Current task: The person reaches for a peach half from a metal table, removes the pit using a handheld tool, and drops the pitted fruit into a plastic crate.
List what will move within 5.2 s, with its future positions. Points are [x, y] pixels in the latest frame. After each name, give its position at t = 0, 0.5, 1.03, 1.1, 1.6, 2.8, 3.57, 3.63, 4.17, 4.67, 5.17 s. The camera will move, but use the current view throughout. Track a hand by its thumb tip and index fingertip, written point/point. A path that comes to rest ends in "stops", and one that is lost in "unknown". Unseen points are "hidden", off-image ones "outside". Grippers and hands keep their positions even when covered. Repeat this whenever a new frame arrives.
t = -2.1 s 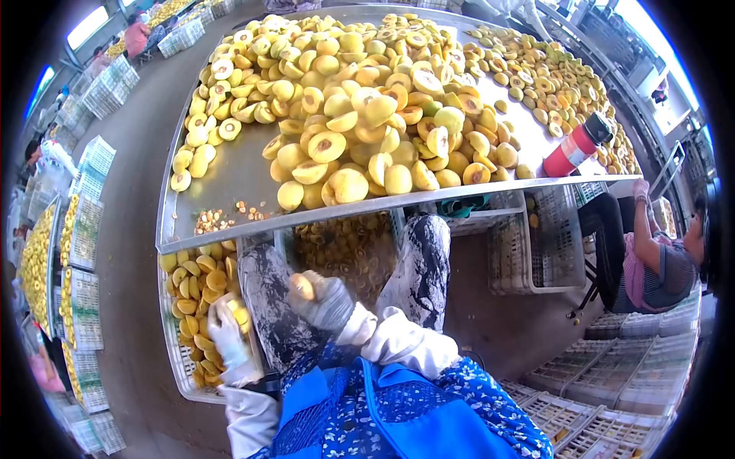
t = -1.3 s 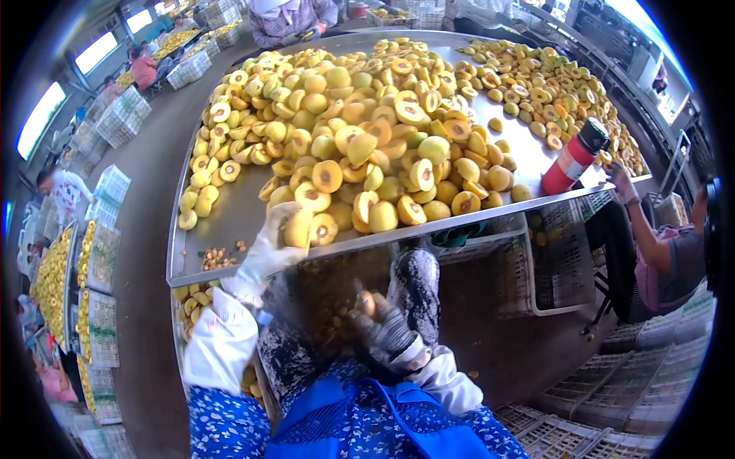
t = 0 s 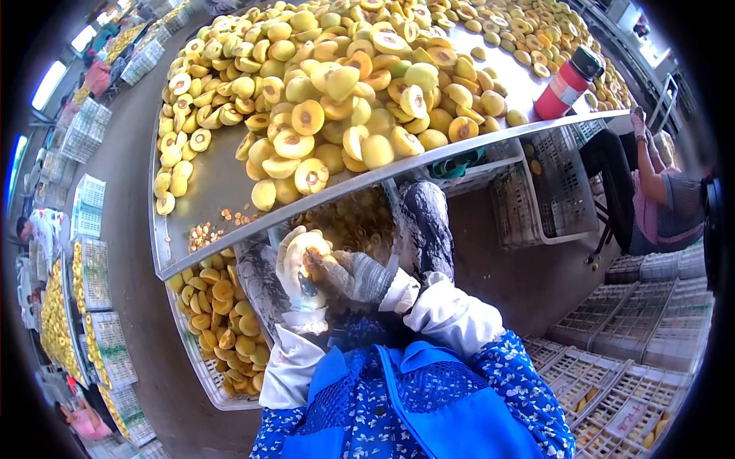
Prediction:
metal pitting tool with wooden handle: [318, 257] [332, 266] [332, 268] [335, 272] [335, 278] [344, 258] [329, 294] [333, 290] [356, 206] [337, 212] [326, 256]
yellow peach half: [314, 258] [325, 263] [321, 262] [323, 265] [327, 263] [257, 288] hidden hidden hidden hidden hidden
yellow peach half: [280, 168] [280, 168] [280, 168] [280, 168] [280, 168] [280, 168] [280, 168] [280, 168] [317, 213] [316, 237] [306, 255]
left hand: [293, 247]/[303, 230] [317, 251]/[323, 239] [316, 255]/[322, 239] [320, 258]/[326, 242] [327, 261]/[332, 242] [247, 286]/[247, 270] [250, 205]/[235, 178] [286, 188]/[276, 158] [289, 200]/[310, 191] [289, 232]/[313, 218] [273, 251]/[300, 231]
right hand: [324, 271]/[319, 264] [331, 275]/[333, 277] [332, 275]/[331, 291] [334, 278]/[336, 293] [334, 284]/[345, 306] [344, 269]/[347, 277] [328, 301]/[334, 296] [331, 294]/[339, 292] [346, 233]/[345, 201] [337, 237]/[333, 229] [335, 272]/[333, 265]

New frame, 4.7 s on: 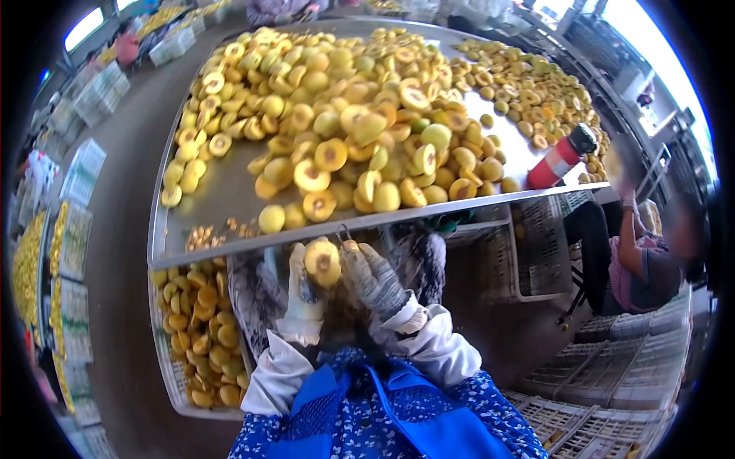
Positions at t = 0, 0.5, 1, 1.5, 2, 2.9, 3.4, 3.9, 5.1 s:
metal pitting tool with wooden handle: [349, 243] [328, 281] [326, 286] [344, 292] [332, 293] [331, 272] [314, 277] [319, 289] [313, 301]
yellow peach half: [323, 263] [313, 277] [326, 280] [339, 284] [281, 295] hidden hidden hidden hidden
yellow peach half: [271, 218] [271, 218] [271, 218] [271, 218] [271, 218] [270, 239] [304, 266] [314, 276] [307, 291]
left hand: [299, 253]/[323, 244] [285, 266]/[311, 254] [305, 263]/[317, 258] [331, 271]/[338, 268] [256, 288]/[260, 285] [253, 217]/[272, 211] [281, 251]/[301, 247] [296, 259]/[316, 263] [276, 272]/[307, 274]
right hand: [346, 265]/[342, 258] [334, 297]/[332, 290] [331, 294]/[325, 299] [347, 292]/[354, 318] [354, 289]/[343, 313] [336, 284]/[331, 289] [321, 304]/[314, 276] [328, 290]/[328, 312] [319, 313]/[316, 314]

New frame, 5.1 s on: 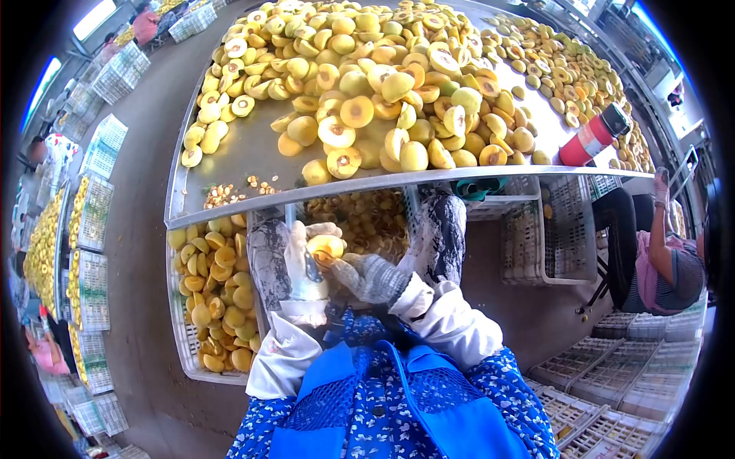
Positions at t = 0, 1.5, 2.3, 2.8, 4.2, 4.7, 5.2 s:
metal pitting tool with wooden handle: [331, 259] hidden [325, 220] [326, 231] [341, 254] [329, 230] [326, 269]
yellow peach half: [317, 172] [271, 166] [309, 213] [314, 220] [328, 232] [322, 230] hidden
left hand: [293, 225]/[325, 230] [273, 153]/[274, 148] [278, 195]/[310, 192] [306, 209]/[310, 204] [301, 209]/[328, 211] [295, 219]/[324, 223] [236, 219]/[217, 195]
right hand: [336, 271]/[333, 273] [344, 271]/[351, 271] [329, 231]/[337, 228] [333, 246]/[329, 235] [353, 260]/[344, 284] [324, 247]/[325, 227] [322, 279]/[332, 275]

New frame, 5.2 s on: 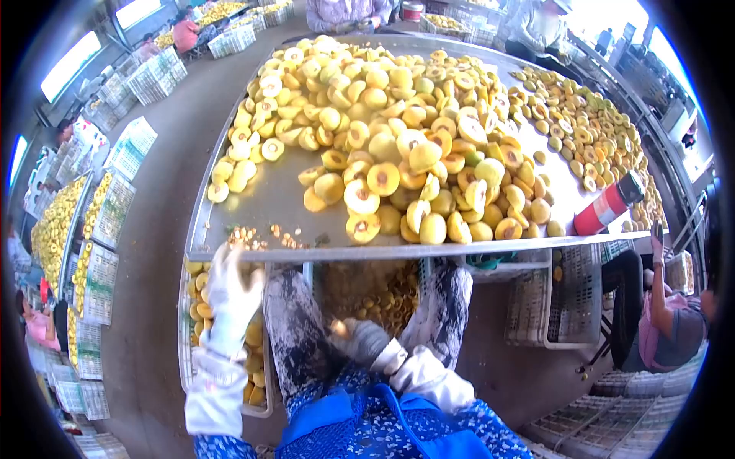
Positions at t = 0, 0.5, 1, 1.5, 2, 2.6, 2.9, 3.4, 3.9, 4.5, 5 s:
metal pitting tool with wooden handle: [338, 327] [382, 303] [343, 293] [340, 296] [357, 304] [360, 314] [360, 317] [372, 340] [361, 325] [349, 335] [346, 321]
yellow peach half: [328, 187] [320, 191] [318, 271] [334, 286] [346, 295] [349, 309] [352, 314] [363, 344] [352, 320] [354, 318] hidden
left hand: [258, 273]/[242, 249] [327, 193]/[318, 180] [315, 271]/[309, 254] [312, 276]/[328, 272] [340, 286]/[349, 272] [329, 285]/[356, 287] [338, 297]/[358, 296] [364, 365]/[380, 326] [345, 298]/[358, 295] [333, 292]/[360, 296] [261, 260]/[241, 241]
right hand: [332, 336]/[342, 332] [379, 311]/[376, 307] [350, 309]/[351, 301] [345, 316]/[340, 302] [357, 315]/[345, 308] [363, 323]/[370, 319] [362, 325]/[367, 323] [373, 346]/[379, 341] [365, 320]/[361, 343] [358, 340]/[347, 355] [353, 319]/[354, 342]

